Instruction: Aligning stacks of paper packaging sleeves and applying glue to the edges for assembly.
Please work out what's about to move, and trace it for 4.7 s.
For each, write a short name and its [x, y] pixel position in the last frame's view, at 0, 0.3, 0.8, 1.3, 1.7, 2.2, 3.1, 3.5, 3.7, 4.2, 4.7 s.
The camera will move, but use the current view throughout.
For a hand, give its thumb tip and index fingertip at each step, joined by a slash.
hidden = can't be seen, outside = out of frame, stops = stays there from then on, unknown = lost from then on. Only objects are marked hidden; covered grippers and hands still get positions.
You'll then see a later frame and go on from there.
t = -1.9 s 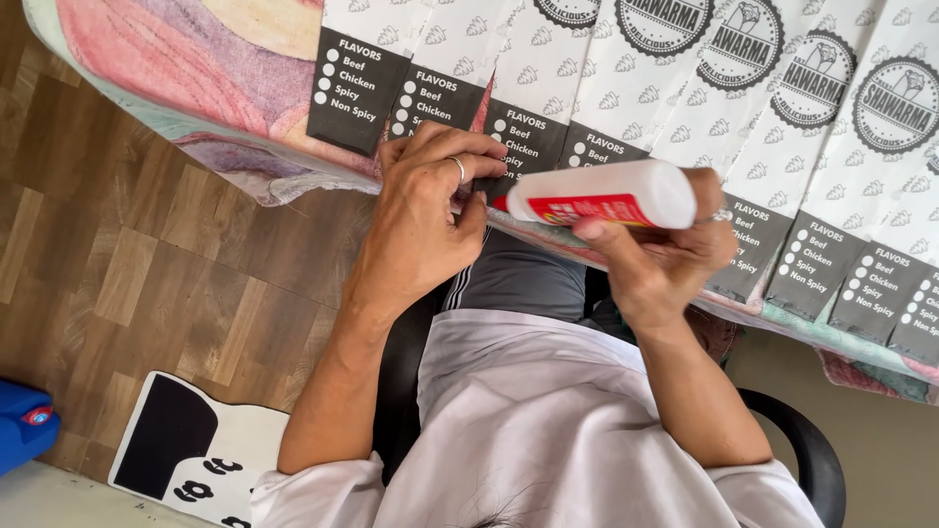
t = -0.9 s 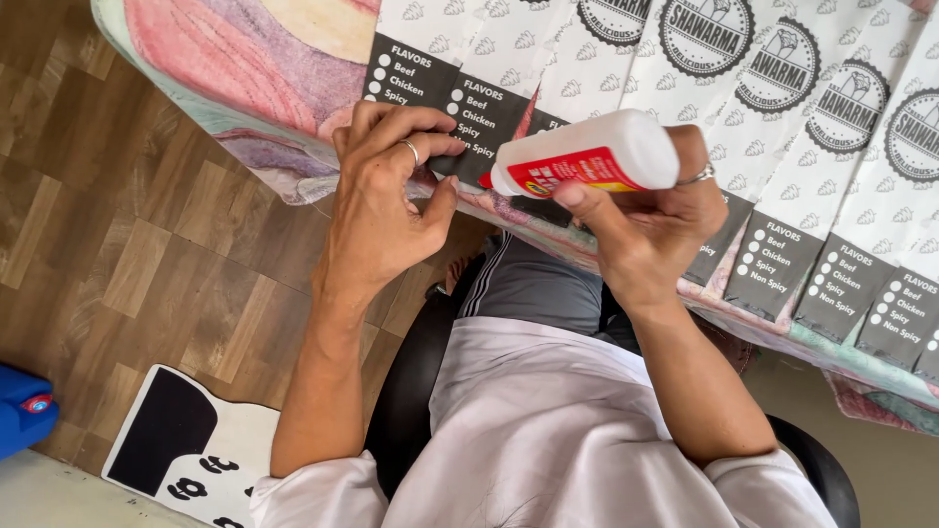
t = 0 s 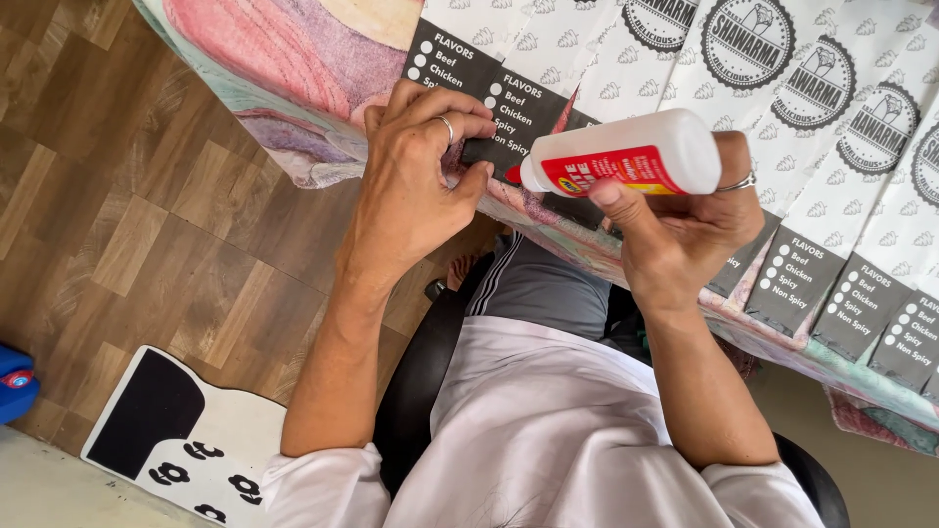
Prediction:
white glue bottle with red cap: [619, 157] [591, 147] [565, 134] [611, 122] [476, 80] [506, 92] [517, 104] [515, 103] [478, 83] [661, 174] outside
left hand: [483, 167]/[494, 139] [464, 161]/[495, 135] [437, 157]/[492, 130] [404, 101]/[408, 92] [393, 133]/[406, 88] [392, 144]/[404, 91] [395, 130]/[406, 99] [374, 125]/[409, 96] [368, 113]/[408, 95] [381, 130]/[408, 117] [492, 227]/[502, 186]
right hand: [599, 181]/[663, 173] [573, 172]/[635, 158] [546, 160]/[604, 148] [600, 150]/[669, 148] [468, 106]/[518, 97] [499, 112]/[537, 99] [502, 127]/[568, 122] [500, 123]/[567, 125] [469, 107]/[520, 96] [645, 199]/[685, 191] outside

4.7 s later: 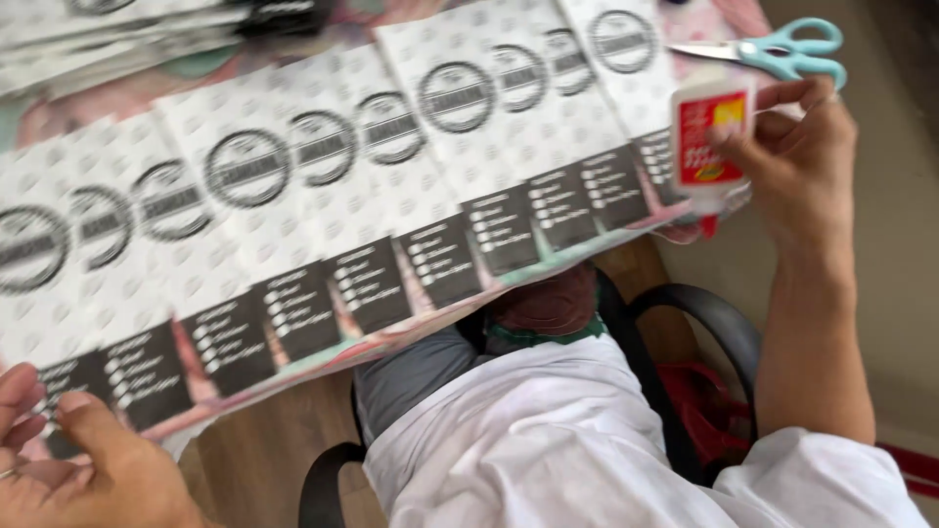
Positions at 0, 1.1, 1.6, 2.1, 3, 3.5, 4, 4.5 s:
white glue bottle with red cap: [712, 147] [836, 90] stops
shawarma paper sleeve: [634, 81] [692, 47] [694, 44] [703, 44] [709, 34] [716, 40] stops
shawarma paper sleeve: [580, 106] [580, 106] [580, 106] [580, 106] [580, 106] [615, 63] [620, 63] [626, 66]
left hand: [79, 405]/[43, 376] [704, 187]/[696, 184] [696, 180]/[695, 176] [703, 181]/[713, 158] [702, 180]/[730, 164] [643, 196]/[649, 186] [637, 181]/[639, 193] [628, 190]/[641, 166]
right hand: [707, 129]/[753, 108] [737, 176]/[740, 175] [735, 161]/[766, 156] [734, 156]/[764, 144] [788, 158]/[759, 137] [686, 195]/[689, 176] [685, 172]/[694, 179] [688, 157]/[701, 154]

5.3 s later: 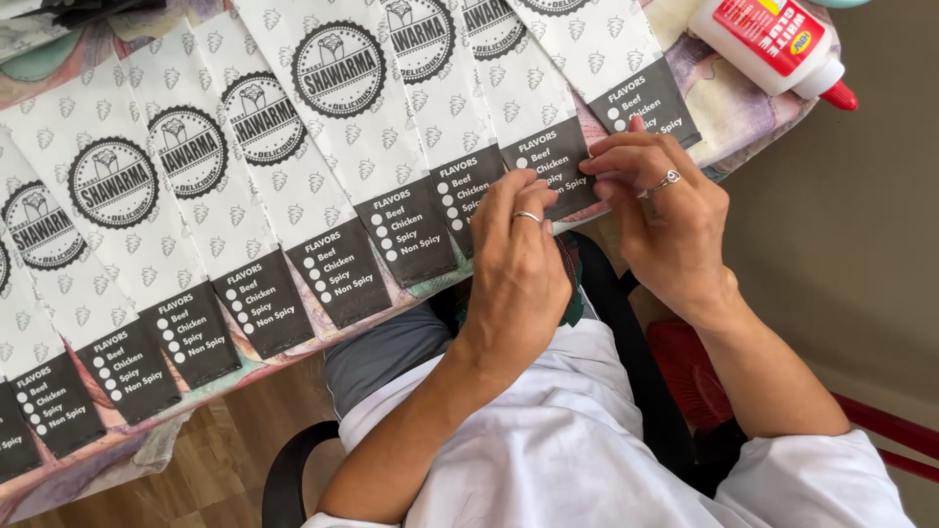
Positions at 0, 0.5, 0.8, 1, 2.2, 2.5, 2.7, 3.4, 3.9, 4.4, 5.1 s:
shawarma paper sleeve: [437, 94] [439, 93] [446, 102] [448, 100] [438, 102] [421, 115] stops
shawarma paper sleeve: [361, 125] [361, 125] [361, 125] [361, 125] [361, 125] [361, 125] [366, 125] [365, 134] [366, 135] [364, 134] [422, 91]
left hand: [533, 223]/[558, 202] [468, 263]/[466, 247] [490, 258]/[486, 255] [489, 257]/[486, 255] [476, 244]/[479, 234] [433, 283]/[428, 270] [410, 294]/[406, 281] [404, 276]/[398, 289] [395, 286]/[391, 270] [404, 278]/[394, 275] [331, 334]/[323, 322]
right hand: [600, 171]/[595, 174] [559, 217]/[537, 200] [538, 246]/[530, 230] [547, 240]/[533, 231] [525, 214]/[522, 211] [540, 219]/[511, 219] [463, 288]/[450, 269] [445, 257]/[454, 261] [447, 252]/[441, 242] [441, 257]/[436, 244] [451, 235]/[419, 230]

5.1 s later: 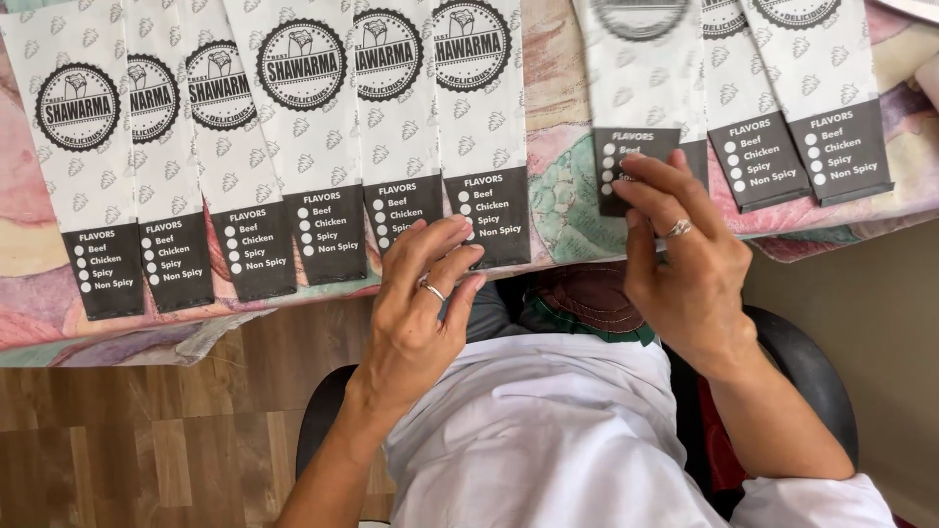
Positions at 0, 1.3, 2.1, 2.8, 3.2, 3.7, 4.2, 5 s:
shawarma paper sleeve: [640, 62] [660, 70] stops
shawarma paper sleeve: [393, 110] [393, 110] [393, 110] [384, 117] [377, 126] [365, 129] [353, 137] [303, 156]
left hand: [476, 269]/[477, 254] [458, 251]/[460, 239] [449, 264]/[481, 253] [395, 283]/[392, 263] [386, 278]/[389, 277] [386, 261]/[371, 259] [396, 257]/[380, 254] [317, 291]/[307, 272]
right hand: [635, 207]/[609, 193] [520, 240]/[516, 226] [535, 241]/[522, 229] [435, 284]/[425, 259] [447, 269]/[440, 264] [418, 257]/[421, 235] [447, 260]/[432, 240] [346, 302]/[331, 266]

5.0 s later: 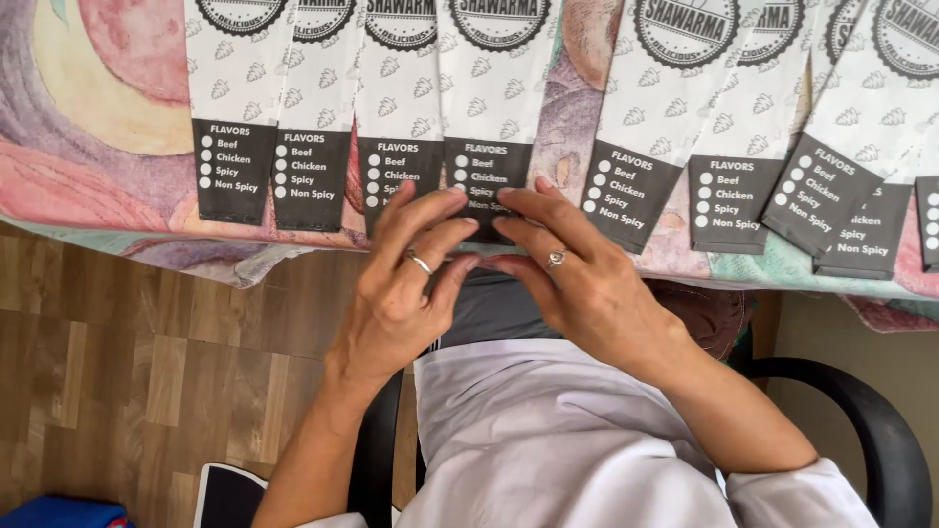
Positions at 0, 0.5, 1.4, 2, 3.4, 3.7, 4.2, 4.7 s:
shawarma paper sleeve: [494, 70] [529, 86] [528, 89] [526, 86] [618, 94] stops
shawarma paper sleeve: [399, 70] [399, 70] [399, 70] [399, 70] [502, 88] [503, 92] [500, 96] [499, 101]
left hand: [469, 247]/[472, 224] [483, 252]/[483, 252] [487, 226]/[475, 204] [457, 228]/[471, 210] [460, 249]/[461, 248] [460, 230]/[456, 242] [450, 229]/[447, 217] [441, 224]/[431, 193]
right hand: [503, 265]/[501, 223] [543, 257]/[542, 250] [542, 235]/[536, 221] [534, 237]/[533, 217] [516, 260]/[513, 248] [517, 240]/[520, 248] [511, 235]/[513, 219] [511, 237]/[513, 218]

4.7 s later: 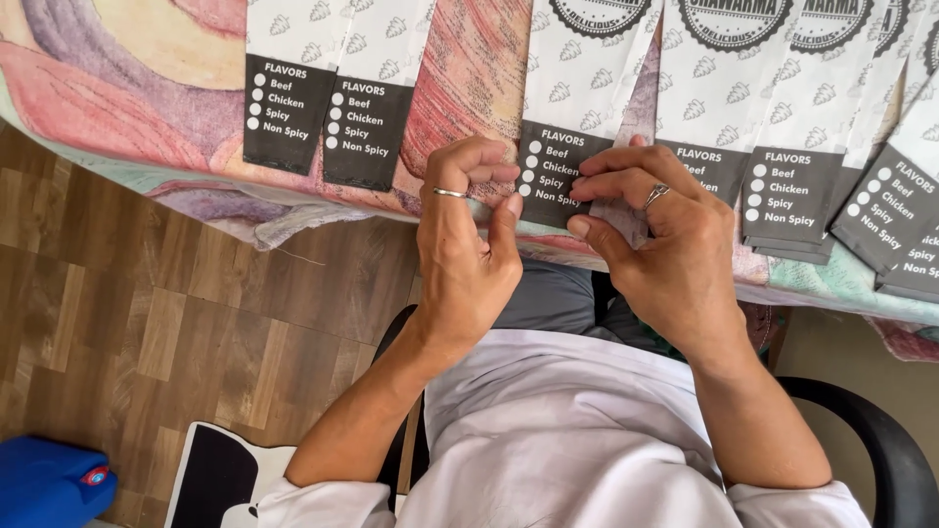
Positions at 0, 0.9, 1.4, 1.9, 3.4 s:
shawarma paper sleeve: [584, 65] [670, 67] stops
shawarma paper sleeve: [386, 41] [558, 40] [566, 55] [561, 61] [602, 57]
shawarma paper sleeve: [296, 29] [296, 29] [296, 29] [296, 29] [424, 26]
left hand: [499, 191]/[498, 155] [503, 222]/[495, 165] [496, 218]/[498, 209] [493, 196]/[490, 206] [500, 172]/[451, 102]
right hand: [570, 213]/[577, 193] [571, 228]/[576, 200] [541, 233]/[549, 222] [554, 209]/[555, 217] [600, 223]/[595, 179]

